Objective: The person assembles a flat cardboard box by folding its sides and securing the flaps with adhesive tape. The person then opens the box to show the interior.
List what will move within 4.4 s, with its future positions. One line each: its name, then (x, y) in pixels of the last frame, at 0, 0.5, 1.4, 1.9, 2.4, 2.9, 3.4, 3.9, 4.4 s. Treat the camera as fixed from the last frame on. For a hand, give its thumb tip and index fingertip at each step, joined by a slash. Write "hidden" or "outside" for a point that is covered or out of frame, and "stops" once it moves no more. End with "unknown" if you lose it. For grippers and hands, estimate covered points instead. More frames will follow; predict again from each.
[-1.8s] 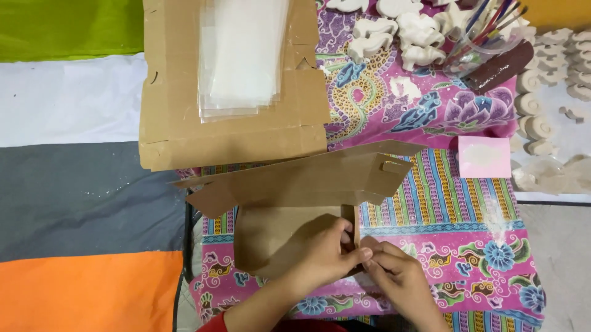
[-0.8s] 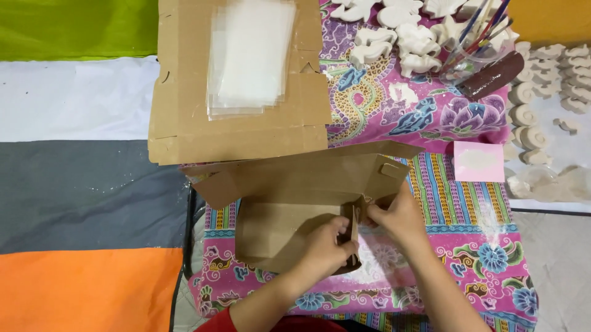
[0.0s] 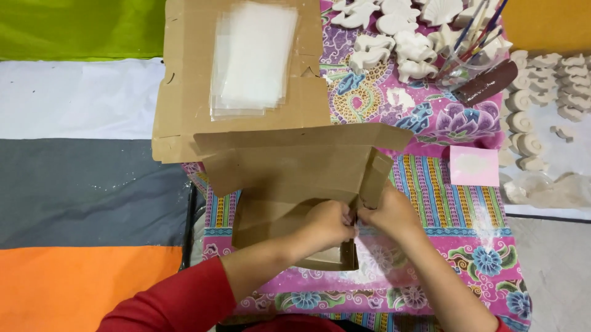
brown cardboard box with hinged lid: (297, 194) (300, 195) (299, 201) (300, 205) (302, 212) (291, 245) (297, 247) (314, 227) (309, 234)
left hand: (352, 231)/(349, 222) (358, 233)/(350, 229) (356, 235)/(354, 230) (355, 233)/(352, 228) (227, 208)/(173, 197) (217, 219)/(218, 218) (231, 226)/(234, 196) (260, 220)/(253, 190) (246, 307)/(251, 221)
right hand: (353, 212)/(371, 190) (363, 208)/(373, 186) (357, 222)/(364, 216) (356, 225)/(368, 231) (380, 220)/(387, 195) (375, 252)/(371, 239) (369, 255)/(374, 224) (371, 234)/(381, 203) (391, 280)/(377, 234)

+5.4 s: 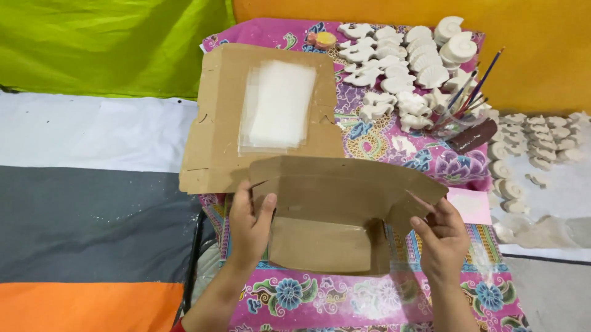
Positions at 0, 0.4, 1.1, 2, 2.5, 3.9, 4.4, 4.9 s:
brown cardboard box with hinged lid: (334, 214) (331, 212) (328, 221) (328, 231) (326, 235) (326, 234) (328, 237) (327, 250)
left hand: (271, 194)/(266, 179) (382, 254)/(368, 238) (396, 260)/(381, 234) (373, 261)/(368, 273) (380, 266)/(376, 267) (391, 271)/(384, 271) (390, 278)/(387, 274) (385, 278)/(390, 269)
right hand: (415, 220)/(435, 197) (419, 234)/(431, 214) (397, 257)/(403, 248) (385, 272)/(409, 248) (386, 269)/(429, 266) (394, 271)/(433, 245) (401, 282)/(446, 249) (399, 288)/(445, 254)

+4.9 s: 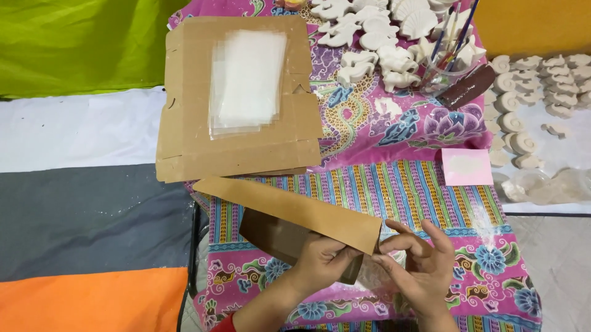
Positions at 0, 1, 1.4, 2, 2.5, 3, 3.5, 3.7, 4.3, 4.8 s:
brown cardboard box with hinged lid: (303, 226) (342, 215) (320, 210) (326, 221) (335, 225) (335, 218) (342, 219) (344, 218) (337, 216) (336, 212)
left hand: (364, 250)/(370, 240) (264, 239)/(230, 212) (271, 220)/(267, 203) (242, 254)/(261, 214) (283, 251)/(278, 241) (263, 231)/(271, 229) (282, 254)/(280, 247) (286, 270)/(277, 244) (261, 238)/(269, 229) (273, 239)/(271, 237)
right hand: (381, 259)/(425, 220) (421, 189)/(427, 176) (346, 246)/(354, 227) (298, 242)/(304, 237) (296, 260)/(305, 234) (312, 249)/(318, 248) (310, 254)/(320, 261) (310, 253)/(318, 256) (291, 242)/(297, 240) (293, 242)/(302, 246)

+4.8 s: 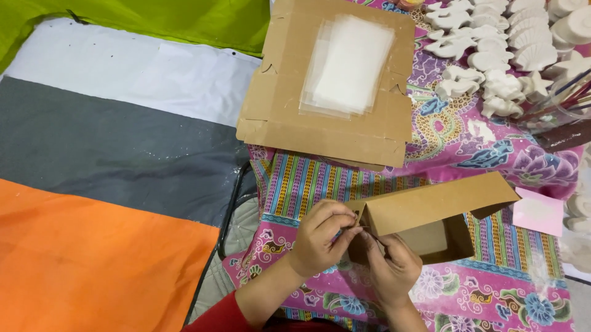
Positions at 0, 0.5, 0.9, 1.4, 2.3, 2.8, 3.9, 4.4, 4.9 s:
brown cardboard box with hinged lid: (425, 219) (425, 218) (424, 215) (420, 208) (420, 209) (423, 213) (424, 216) (425, 219) (429, 221)
left hand: (359, 228)/(354, 225) (364, 231)/(358, 226) (365, 232)/(361, 230) (368, 234)/(359, 231) (364, 226)/(354, 224) (364, 231)/(356, 232) (366, 239)/(358, 233) (362, 235)/(356, 232) (358, 230)/(355, 229)
right hand: (360, 236)/(369, 243) (363, 240)/(370, 246) (368, 244)/(375, 254) (373, 245)/(378, 242) (371, 241)/(375, 239) (369, 244)/(376, 255) (368, 254)/(376, 247) (369, 252)/(373, 254) (363, 255)/(383, 269)

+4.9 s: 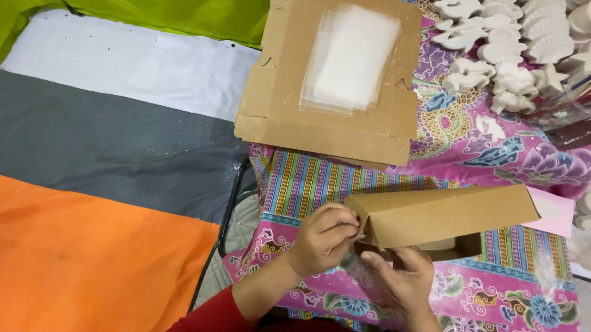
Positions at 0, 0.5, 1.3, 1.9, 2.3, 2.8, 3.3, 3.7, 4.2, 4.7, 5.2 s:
brown cardboard box with hinged lid: (434, 223) (431, 218) (431, 218) (433, 222) (439, 230) (439, 230) (437, 230) (432, 238) (424, 244) (405, 241) (400, 240)
left hand: (360, 233)/(357, 231) (360, 233)/(361, 232) (360, 231)/(363, 230) (359, 226)/(359, 227) (364, 234)/(364, 225) (368, 238)/(365, 237) (368, 230)/(364, 232) (361, 227)/(353, 231) (349, 215)/(351, 209) (333, 225)/(334, 208) (324, 212)/(322, 209)
right hand: (365, 257)/(385, 271) (369, 249)/(379, 235) (372, 247)/(379, 242) (373, 245)/(375, 246) (391, 241)/(403, 270) (374, 238)/(380, 251) (383, 240)/(389, 229) (370, 236)/(371, 221) (372, 253)/(381, 230) (489, 279)/(460, 275) (476, 282)/(474, 243)

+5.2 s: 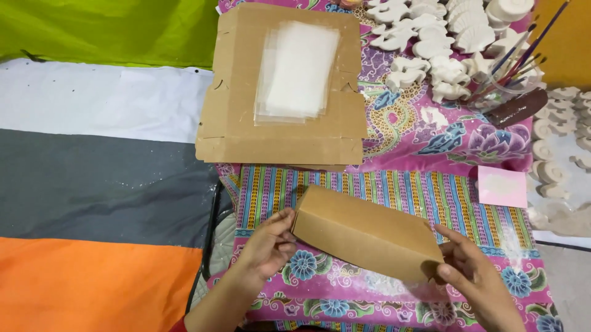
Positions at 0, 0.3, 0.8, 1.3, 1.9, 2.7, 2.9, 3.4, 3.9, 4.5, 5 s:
brown cardboard box with hinged lid: (367, 233) (366, 224) (374, 207) (374, 217) (380, 218) (373, 225) (373, 227) (371, 239) (369, 236) (372, 234) (375, 239)
left hand: (293, 218)/(290, 216) (294, 213)/(290, 210) (303, 198)/(306, 170) (297, 207)/(308, 174) (320, 218)/(309, 170) (313, 191)/(315, 179) (312, 190)/(315, 187) (316, 211)/(311, 190) (327, 216)/(317, 192) (343, 226)/(343, 231) (348, 238)/(343, 215)
right hand: (439, 263)/(437, 226) (423, 266)/(434, 222) (446, 209)/(462, 189) (445, 236)/(453, 202) (453, 225)/(469, 194) (431, 218)/(428, 217) (438, 211)/(434, 202) (383, 247)/(381, 230) (381, 234)/(377, 219) (384, 236)/(374, 222) (458, 220)/(478, 205)

